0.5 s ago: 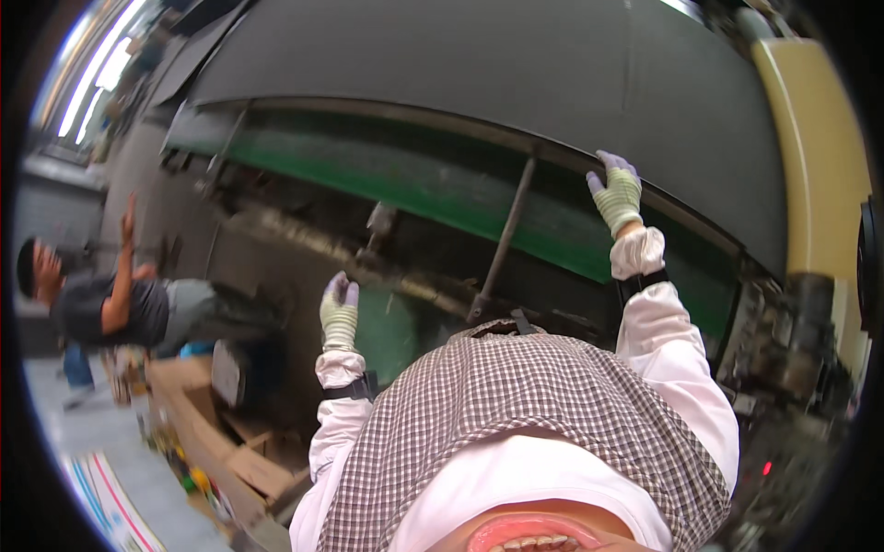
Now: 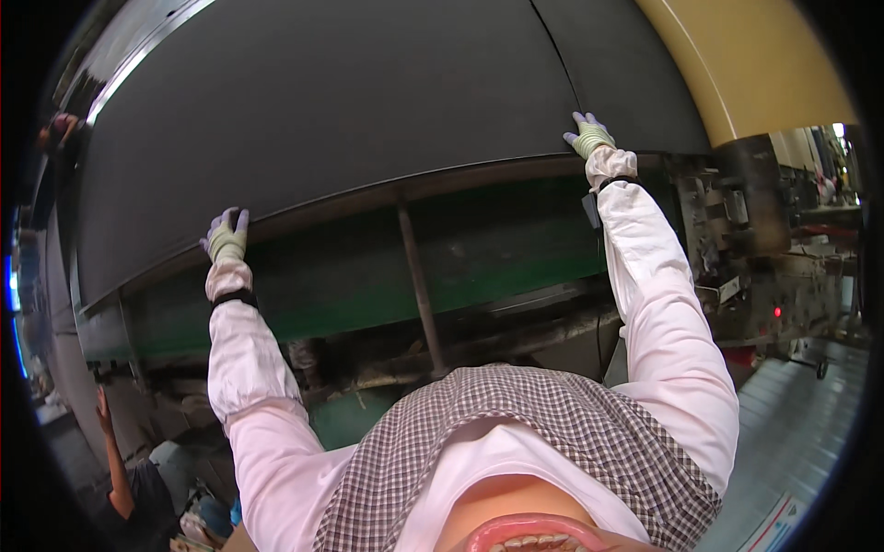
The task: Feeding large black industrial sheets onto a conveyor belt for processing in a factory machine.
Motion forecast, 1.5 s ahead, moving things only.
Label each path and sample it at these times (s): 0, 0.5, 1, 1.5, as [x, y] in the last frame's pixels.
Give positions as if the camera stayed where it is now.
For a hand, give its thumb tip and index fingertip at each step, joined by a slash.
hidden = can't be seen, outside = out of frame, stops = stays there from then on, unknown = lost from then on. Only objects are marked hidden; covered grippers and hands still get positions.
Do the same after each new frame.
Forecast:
large black sheet: [331, 110] [372, 124] [424, 88] [433, 57]
left hand: [241, 222]/[227, 217] [344, 222]/[322, 215] [530, 157]/[495, 152] [547, 200]/[530, 167]
right hand: [559, 135]/[570, 112] [639, 148]/[645, 125] [625, 110]/[621, 90] [576, 118]/[568, 105]

